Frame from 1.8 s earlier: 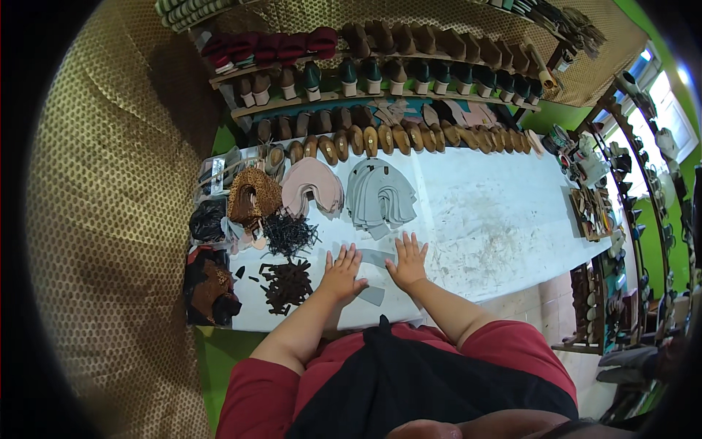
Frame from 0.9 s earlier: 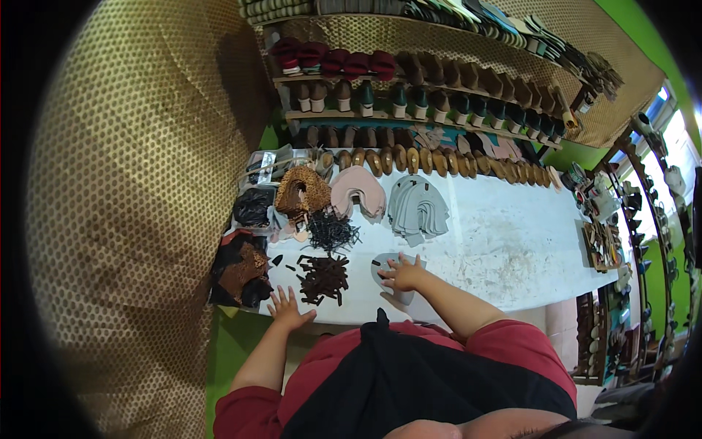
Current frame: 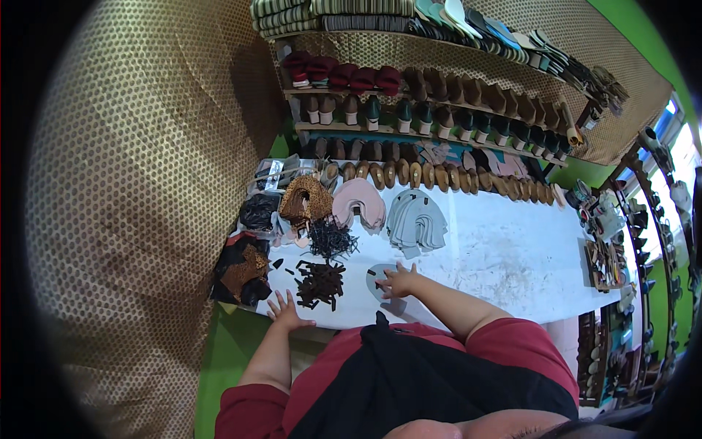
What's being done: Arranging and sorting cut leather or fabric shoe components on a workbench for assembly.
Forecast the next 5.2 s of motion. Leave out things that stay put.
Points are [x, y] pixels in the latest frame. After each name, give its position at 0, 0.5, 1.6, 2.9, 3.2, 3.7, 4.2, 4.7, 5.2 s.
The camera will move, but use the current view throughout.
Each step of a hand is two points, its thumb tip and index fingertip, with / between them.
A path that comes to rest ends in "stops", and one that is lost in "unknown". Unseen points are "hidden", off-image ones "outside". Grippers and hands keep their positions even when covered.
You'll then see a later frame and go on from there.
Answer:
right hand: [382, 299]/[376, 279] [385, 305]/[378, 285] [375, 309]/[372, 279] [377, 302]/[376, 273] [373, 303]/[375, 273] [370, 296]/[382, 269] [373, 316]/[388, 293] [398, 298]/[407, 276] [460, 269]/[467, 250]

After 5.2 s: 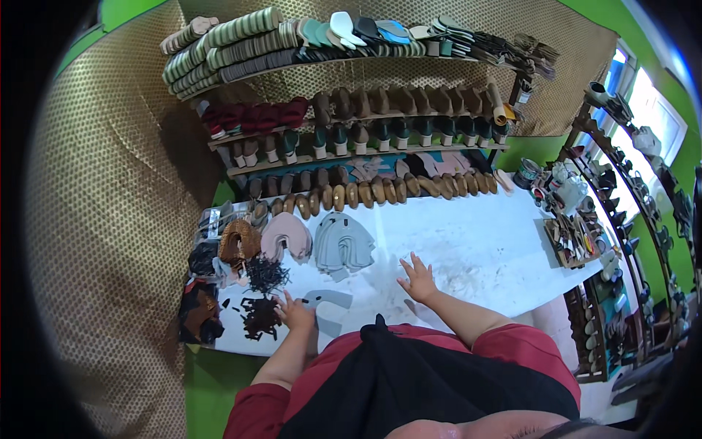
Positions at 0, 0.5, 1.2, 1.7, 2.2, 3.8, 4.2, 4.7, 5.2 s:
grey U-shaped shoe upper piece: [321, 306] [368, 277] [386, 255] [404, 229] stops
grey U-shaped shoe upper piece: [343, 238] [343, 238] [343, 238] [343, 238] [343, 238] [344, 310] stops
left hand: [314, 309]/[301, 302] [364, 286]/[363, 280] [353, 286]/[332, 264] [340, 319]/[310, 292] [339, 323]/[309, 295] [332, 312]/[312, 292] [341, 341]/[341, 317] [300, 331]/[293, 309] [252, 331]/[235, 313]
right hand: [396, 282]/[401, 261] [378, 289]/[368, 268] [387, 259]/[387, 260] [406, 223]/[410, 215] [381, 234]/[385, 219] [342, 290]/[335, 281] [352, 315]/[349, 297] [349, 315]/[355, 290] [289, 333]/[285, 327]

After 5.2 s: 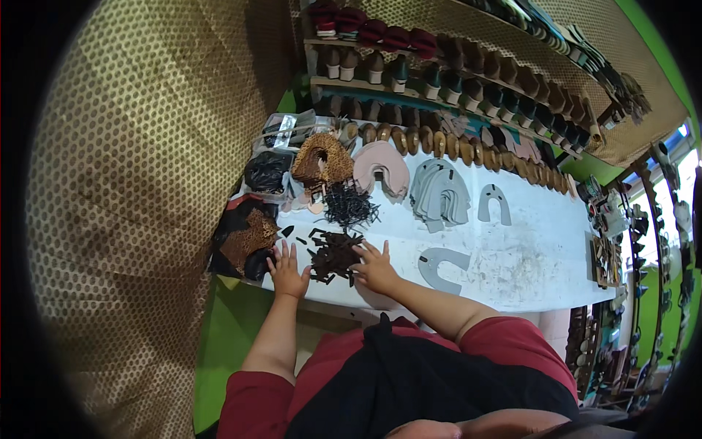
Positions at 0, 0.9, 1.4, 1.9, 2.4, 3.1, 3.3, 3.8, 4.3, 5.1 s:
left hand: [307, 268]/[290, 244] [306, 270]/[296, 250] [302, 269]/[291, 249] [398, 275]/[399, 252] [423, 283]/[426, 262] [420, 271]/[413, 263] [426, 262]/[422, 261] [432, 264]/[430, 261] [426, 261]/[426, 257] [421, 262]/[419, 260]
right hand: [357, 278]/[354, 271] [334, 283]/[333, 279] [430, 250]/[433, 244] [430, 258]/[432, 256] [432, 259]/[433, 255] [437, 278]/[432, 260] [436, 280]/[430, 261] [439, 281]/[435, 266] [440, 280]/[435, 262] [441, 277]/[441, 254]

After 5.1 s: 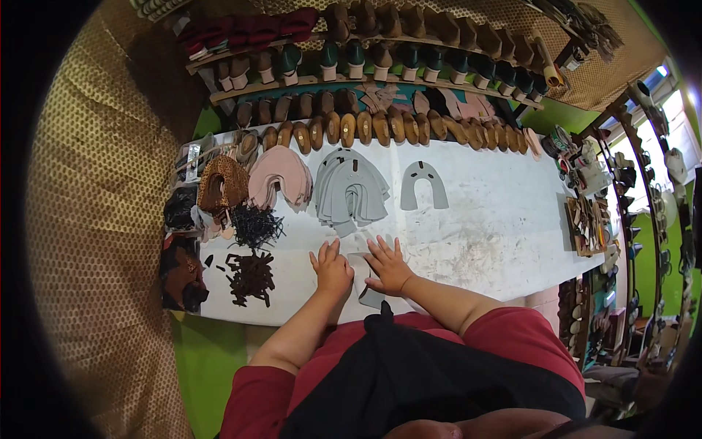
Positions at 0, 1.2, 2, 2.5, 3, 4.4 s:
left hand: [346, 265]/[344, 264] [341, 270]/[339, 270] [358, 285]/[354, 259] [270, 289]/[243, 267] [261, 303]/[232, 277] [325, 299]/[327, 281]
right hand: [367, 281]/[366, 255] [368, 282]/[365, 258] [370, 277]/[370, 249] [365, 270]/[368, 245] [281, 302]/[276, 297] [350, 282]/[350, 277]

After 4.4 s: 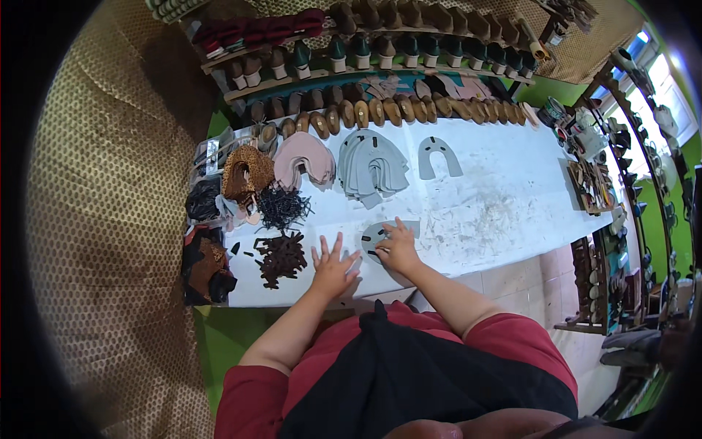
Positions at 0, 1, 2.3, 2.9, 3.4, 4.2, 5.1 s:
small dark brown strip: [372, 254] [358, 256] [336, 256] stops
left hand: [357, 273]/[358, 255] [362, 265]/[360, 249] [350, 281]/[344, 254] [353, 283]/[348, 258] unknown
right hand: [379, 254]/[379, 250] [375, 251]/[376, 250] [374, 256]/[376, 253] [383, 251]/[384, 251] [379, 251]/[381, 252] [385, 266]/[380, 253] [381, 269]/[379, 250]

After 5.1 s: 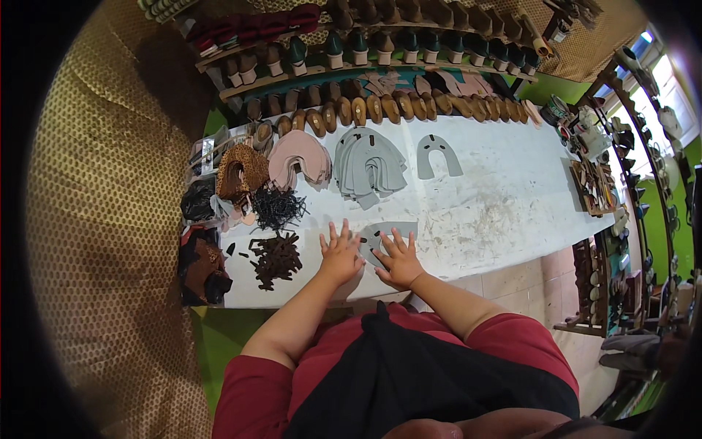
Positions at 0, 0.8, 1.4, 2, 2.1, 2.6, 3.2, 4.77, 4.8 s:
left hand: [364, 262]/[364, 241] [367, 252]/[362, 249] [370, 265]/[370, 261] [371, 252]/[370, 249] [370, 254]/[370, 249] [368, 253]/[367, 249] [360, 248]/[361, 245] [351, 261]/[351, 256] [352, 261]/[351, 256]
right hand: [377, 271]/[375, 251] [376, 270]/[375, 252] [378, 270]/[379, 256] [376, 271]/[376, 254] [376, 272]/[377, 256] [379, 271]/[389, 272] [378, 271]/[381, 265] [369, 278]/[362, 266] [368, 276]/[362, 266]

